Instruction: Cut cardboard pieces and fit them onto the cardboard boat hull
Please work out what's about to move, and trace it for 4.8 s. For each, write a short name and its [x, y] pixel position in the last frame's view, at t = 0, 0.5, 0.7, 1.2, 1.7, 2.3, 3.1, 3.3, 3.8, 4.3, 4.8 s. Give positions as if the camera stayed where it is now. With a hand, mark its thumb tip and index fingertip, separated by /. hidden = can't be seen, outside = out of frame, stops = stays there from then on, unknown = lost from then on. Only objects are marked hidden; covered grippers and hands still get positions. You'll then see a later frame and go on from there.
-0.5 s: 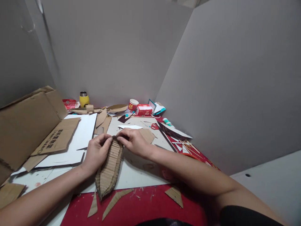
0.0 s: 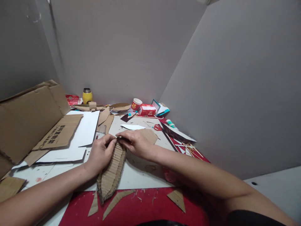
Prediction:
cardboard boat hull: [112, 169] [116, 170] [116, 172] [128, 174] [140, 171] [124, 166] [128, 141] [125, 156] stops
curved printed cardboard piece: [149, 136] [149, 136] [149, 136] [149, 136] [149, 136] [149, 136] [149, 136] [149, 136] [149, 136] [146, 130] [137, 134]
left hand: [117, 141]/[120, 143] [123, 143]/[125, 145] [122, 144]/[123, 147] [120, 134]/[135, 148] [141, 164]/[144, 161] [116, 133]/[128, 139] [93, 117]/[95, 119] [98, 121]/[95, 127] [114, 130]/[110, 137] [110, 127]/[106, 136] [117, 142]/[121, 121]
right hand: [120, 141]/[115, 139] [122, 138]/[121, 140] [121, 138]/[120, 141] [130, 138]/[126, 139] [149, 156]/[140, 157] [133, 144]/[128, 123] [135, 146]/[135, 147] [138, 148]/[136, 151] [157, 131]/[153, 125] [146, 139]/[140, 138] [151, 123]/[146, 113]

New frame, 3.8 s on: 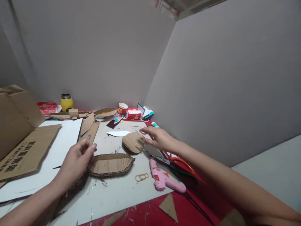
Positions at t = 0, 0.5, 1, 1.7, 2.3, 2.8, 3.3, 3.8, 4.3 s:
curved printed cardboard piece: [133, 143] [133, 139] [121, 151] outside hidden hidden [185, 202] [134, 168] [118, 161]
left hand: [97, 144]/[94, 153] [92, 141]/[87, 153] [101, 158]/[104, 135] [99, 203]/[126, 190] unknown
right hand: [144, 138]/[139, 132] [134, 147]/[128, 147] [137, 134]/[132, 122] [143, 170]/[140, 143] unknown

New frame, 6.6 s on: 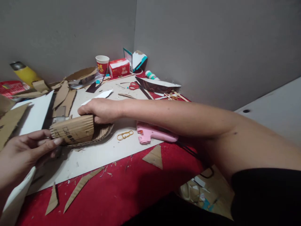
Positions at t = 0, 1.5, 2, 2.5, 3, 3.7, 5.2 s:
curved printed cardboard piece: [73, 130] [79, 135] [81, 137] [77, 131] [77, 133] [80, 136] [80, 136]
left hand: [62, 144]/[59, 139] [73, 152]/[74, 152] [72, 154]/[72, 157] [72, 153]/[73, 157] [71, 153]/[71, 158] [72, 154]/[73, 156] [61, 150]/[64, 155]
right hand: [95, 119]/[88, 123] [97, 125]/[87, 127] [94, 128]/[89, 132] [106, 115]/[88, 111] [91, 116]/[81, 117] [99, 125]/[93, 127] [99, 125]/[95, 127]

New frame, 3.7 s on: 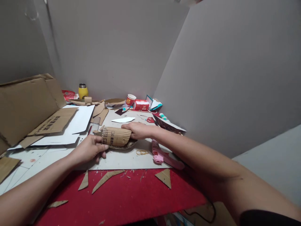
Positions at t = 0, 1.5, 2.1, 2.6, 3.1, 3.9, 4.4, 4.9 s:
curved printed cardboard piece: [116, 137] [117, 137] [116, 137] [118, 134] [103, 123] [107, 130] [111, 156] [98, 185]
large scissors with green and orange handles: [164, 145] [164, 145] [164, 145] [164, 145] [164, 145] [172, 145] [188, 139] [178, 165]
left hand: [110, 147]/[108, 149] [108, 141]/[105, 146] [106, 136]/[104, 141] [106, 134]/[105, 139] [87, 118]/[90, 120] [96, 122]/[96, 117] [100, 137]/[104, 138] [100, 157]/[99, 154]
right hand: [129, 135]/[125, 135] [128, 135]/[127, 135] [128, 134]/[127, 134] [127, 127]/[128, 128] unknown

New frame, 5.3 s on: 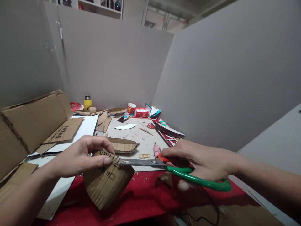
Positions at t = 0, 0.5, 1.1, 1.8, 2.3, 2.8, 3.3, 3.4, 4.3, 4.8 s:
curved printed cardboard piece: [107, 179] [108, 175] [111, 160] [113, 160] [115, 159] [117, 159] [118, 162] stops
large scissors with green and orange handles: [169, 168] [166, 169] [163, 161] [167, 160] [166, 160] [163, 159] [165, 159] [166, 159] [178, 163] [179, 174]
left hand: [113, 159]/[113, 158] [113, 157]/[113, 155] [113, 149]/[109, 145] [113, 148]/[109, 147] [113, 149]/[110, 147] [114, 151]/[111, 148] [115, 150]/[113, 149] [116, 150]/[114, 149] [117, 153]/[117, 150] [116, 153]/[116, 151]
right hand: [175, 189]/[167, 169] [166, 177]/[165, 170] [164, 174]/[159, 164] [163, 176]/[166, 169] [165, 170]/[168, 168] [162, 170]/[163, 164] [161, 169]/[164, 164] [161, 171]/[165, 165] [163, 168]/[167, 162] [166, 166]/[168, 163]

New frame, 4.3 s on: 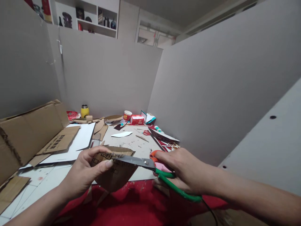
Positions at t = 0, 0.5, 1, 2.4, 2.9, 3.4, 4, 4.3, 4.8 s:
curved printed cardboard piece: [113, 171] [112, 171] [113, 174] [107, 170] [110, 132] [93, 133] [89, 132] stops
large scissors with green and orange handles: [157, 169] [157, 166] [150, 167] [137, 150] [140, 122] [137, 136] [124, 152] stops
left hand: [112, 161]/[112, 158] [111, 162]/[111, 159] [114, 164]/[114, 164] [94, 139]/[99, 138] [107, 153]/[107, 151] [95, 140]/[99, 140] [94, 140]/[97, 145] [95, 141]/[98, 146] [97, 141]/[99, 149]
right hand: [156, 176]/[161, 169] [159, 174]/[162, 170] [152, 174]/[155, 168] [123, 171]/[132, 157] [122, 134]/[129, 130] [126, 141]/[129, 145] [121, 160]/[114, 164] [117, 159]/[114, 163] [120, 159]/[117, 165]

